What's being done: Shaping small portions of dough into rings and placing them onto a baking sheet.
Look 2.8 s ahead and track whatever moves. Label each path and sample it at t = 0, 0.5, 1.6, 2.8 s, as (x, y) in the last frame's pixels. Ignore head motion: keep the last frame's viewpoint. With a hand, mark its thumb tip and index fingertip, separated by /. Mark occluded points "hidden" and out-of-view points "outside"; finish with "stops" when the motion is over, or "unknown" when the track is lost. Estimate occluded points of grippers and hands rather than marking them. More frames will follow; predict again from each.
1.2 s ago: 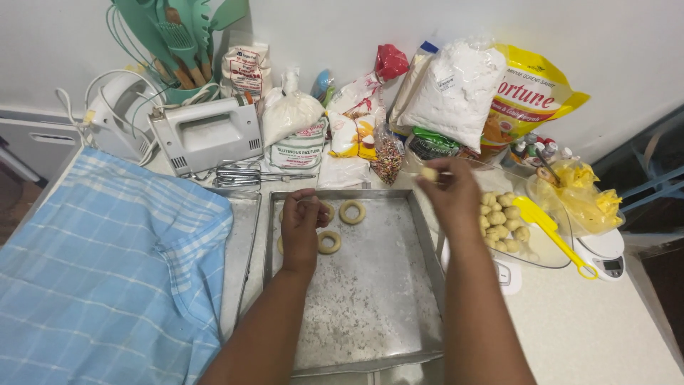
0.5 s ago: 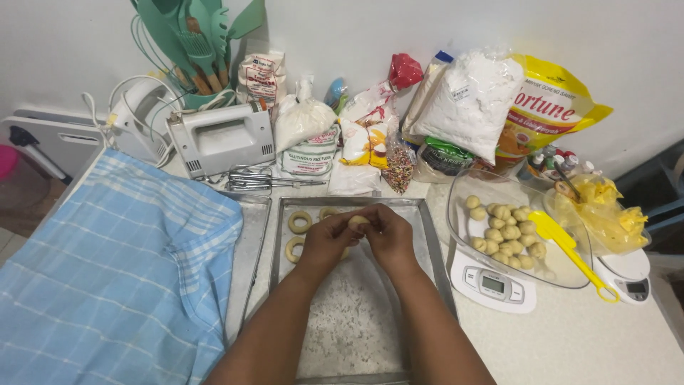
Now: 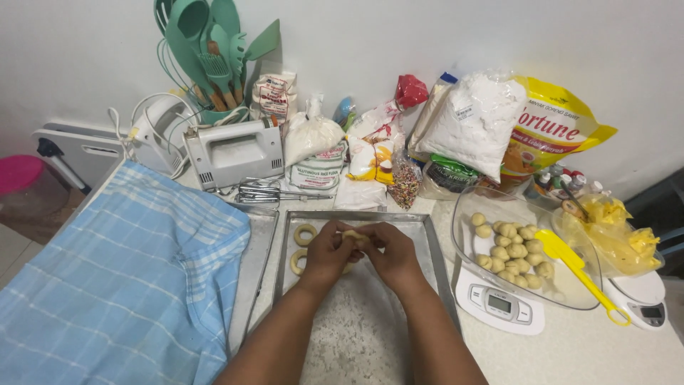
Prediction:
right hand: (357, 240)/(357, 230) (362, 236)/(359, 222) (374, 234)/(367, 229) (364, 239)/(361, 234)

